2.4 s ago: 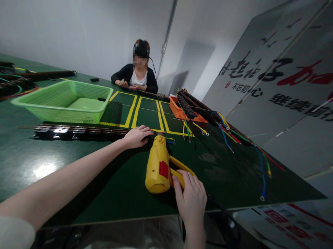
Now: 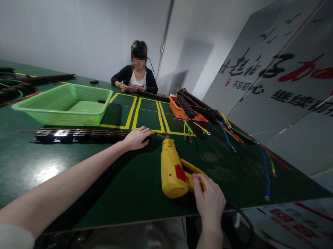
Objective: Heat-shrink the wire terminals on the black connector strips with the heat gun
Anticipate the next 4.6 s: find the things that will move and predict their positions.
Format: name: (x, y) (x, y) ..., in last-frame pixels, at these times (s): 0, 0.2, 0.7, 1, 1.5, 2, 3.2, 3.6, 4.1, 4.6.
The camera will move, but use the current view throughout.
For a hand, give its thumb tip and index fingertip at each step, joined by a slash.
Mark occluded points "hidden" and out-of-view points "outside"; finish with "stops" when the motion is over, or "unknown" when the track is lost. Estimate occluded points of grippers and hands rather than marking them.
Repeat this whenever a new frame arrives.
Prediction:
yellow heat gun: (174, 171) (181, 173) (185, 174) (177, 173) (160, 169) (174, 170) (163, 169) (158, 168) (175, 170) (179, 172)
right hand: (195, 176)/(194, 179) (203, 177)/(202, 179) (208, 179)/(206, 178) (199, 180)/(197, 181) (175, 179)/(179, 178) (193, 177)/(194, 180) (178, 178)/(182, 180) (171, 180)/(178, 178) (191, 179)/(195, 180) (197, 180)/(198, 182)

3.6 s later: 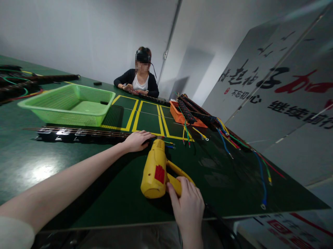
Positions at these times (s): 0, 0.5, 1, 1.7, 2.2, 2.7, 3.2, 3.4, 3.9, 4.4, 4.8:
yellow heat gun: (157, 171) (173, 174) (177, 176) (158, 171) (159, 171) (158, 172) (148, 173) (146, 174) (143, 176) (144, 176) (155, 175)
left hand: (148, 143)/(156, 137) (149, 142)/(156, 137) (152, 140)/(151, 136) (152, 139)/(152, 134) (152, 139)/(150, 135) (151, 139)/(152, 134) (148, 135)/(152, 133) stops
right hand: (169, 183)/(176, 182) (189, 183)/(193, 185) (195, 185)/(196, 187) (171, 184)/(176, 181) (151, 196)/(171, 167) (150, 200)/(170, 172) (135, 204)/(160, 174) (133, 202)/(157, 175) (131, 205)/(155, 177) (124, 211)/(151, 158) (140, 209)/(163, 160)

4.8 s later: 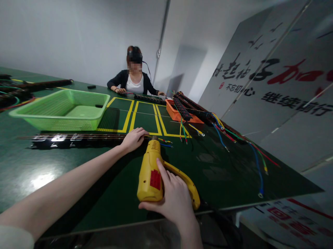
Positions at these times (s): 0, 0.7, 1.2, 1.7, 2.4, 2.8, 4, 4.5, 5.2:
yellow heat gun: (152, 174) (165, 171) (165, 174) (157, 174) (149, 174) (165, 168) hidden hidden (160, 167)
black connector strip with short colored wires: (93, 139) (92, 139) (94, 140) (93, 139) (96, 139) (97, 138) (102, 140) stops
right hand: (139, 208)/(159, 159) (155, 195)/(173, 158) (154, 205)/(173, 160) (144, 206)/(166, 160) (152, 188)/(155, 160) (170, 183)/(175, 159) unknown

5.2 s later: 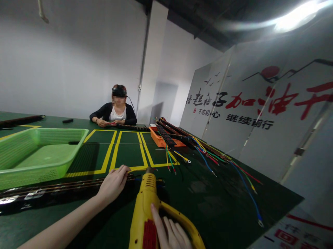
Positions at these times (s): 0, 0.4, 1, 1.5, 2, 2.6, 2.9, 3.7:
yellow heat gun: (147, 216) (124, 231) (147, 227) (154, 221) (123, 243) (140, 234) (151, 221) (132, 244)
black connector strip with short colored wires: (70, 190) (68, 192) (66, 192) (58, 191) (56, 193) stops
right hand: (160, 234)/(153, 207) (135, 246)/(131, 212) outside/(153, 204) outside/(161, 202) outside/(134, 213) outside/(146, 208) outside/(157, 201) outside/(143, 215)

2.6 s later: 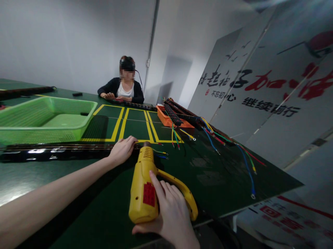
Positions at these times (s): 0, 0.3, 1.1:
yellow heat gun: (146, 187) (155, 180) (139, 192)
right hand: (130, 233)/(151, 170) (141, 218)/(162, 166) (120, 247)/(149, 173)

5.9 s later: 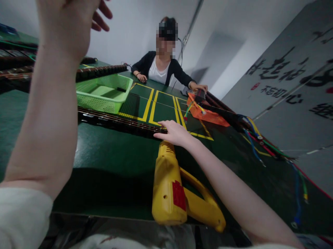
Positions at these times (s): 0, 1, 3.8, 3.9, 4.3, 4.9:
black connector strip with short colored wires: (127, 125) (198, 100) hidden hidden hidden hidden
black connector strip with short colored wires: (78, 73) (78, 74) (113, 132) (110, 127) (118, 121) (115, 123)
left hand: outside/(107, 11) (92, 48)/(91, 48) (90, 140)/(106, 122) (96, 134)/(107, 120) (107, 124)/(112, 115) (114, 132)/(120, 124)
right hand: (155, 134)/(159, 125) (236, 97)/(242, 90) (230, 158)/(219, 152) (225, 166)/(216, 157) unknown

